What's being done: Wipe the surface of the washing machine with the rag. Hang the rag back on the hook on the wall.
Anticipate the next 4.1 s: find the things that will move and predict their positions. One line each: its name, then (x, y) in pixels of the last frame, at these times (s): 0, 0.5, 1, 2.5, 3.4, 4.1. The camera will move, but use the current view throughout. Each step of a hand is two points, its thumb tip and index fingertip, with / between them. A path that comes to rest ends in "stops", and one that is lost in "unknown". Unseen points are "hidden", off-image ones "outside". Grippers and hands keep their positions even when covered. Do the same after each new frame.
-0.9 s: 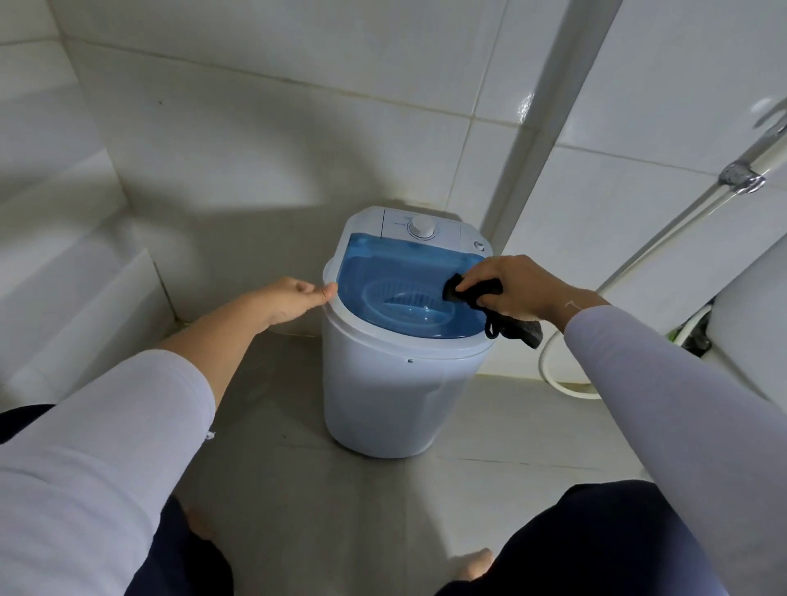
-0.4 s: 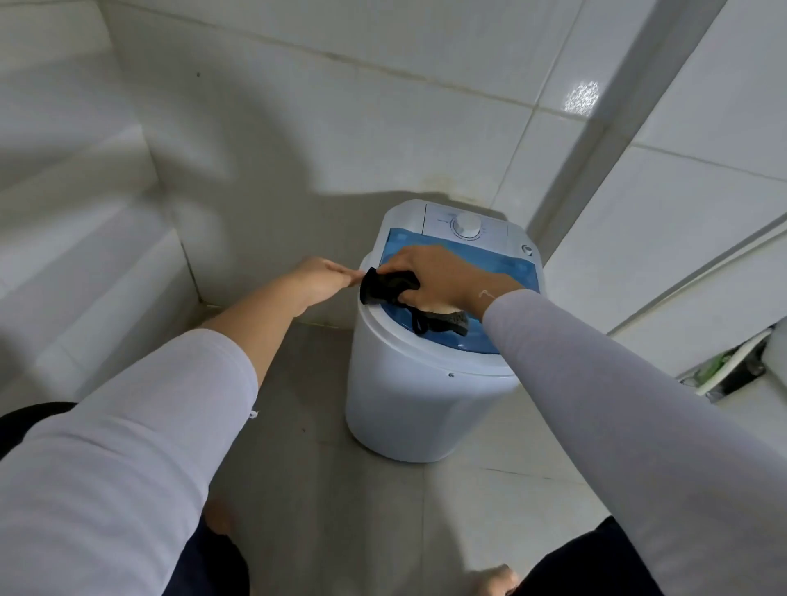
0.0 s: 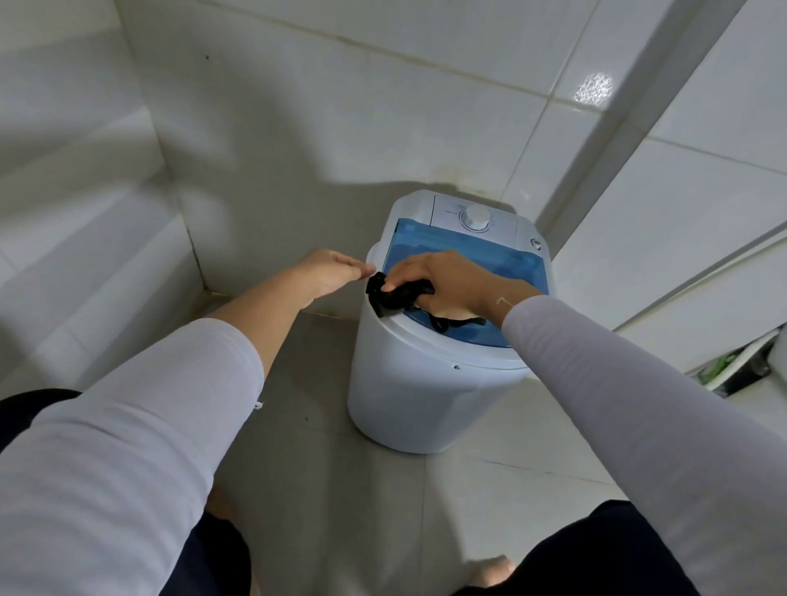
dark rag: (407, 299) (458, 337) (520, 352) (457, 292) (523, 315) (546, 317)
left hand: (378, 267)/(371, 268) (377, 266)/(361, 262) (395, 266)/(373, 256) (410, 286)/(373, 258) (412, 286)/(374, 262) (547, 291)/(550, 270)
right hand: (421, 297)/(382, 287) (483, 331)/(441, 328) (546, 353)/(507, 339) (481, 301)/(447, 298) (523, 300)/(511, 270) (559, 311)/(565, 302)

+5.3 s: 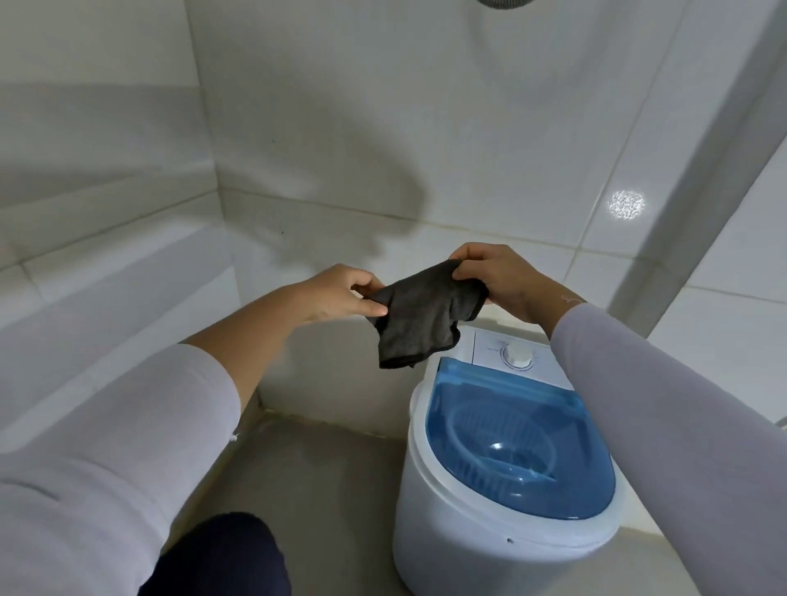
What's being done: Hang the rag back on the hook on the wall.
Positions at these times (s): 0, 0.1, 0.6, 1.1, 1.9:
dark rag: (422, 312) (413, 314) (342, 185) outside outside
left hand: (384, 313)/(390, 302) (368, 307)/(376, 297) (341, 145)/(341, 115) outside outside
right hand: (456, 275)/(447, 272) (444, 282)/(436, 279) (365, 156)/(353, 163) outside outside

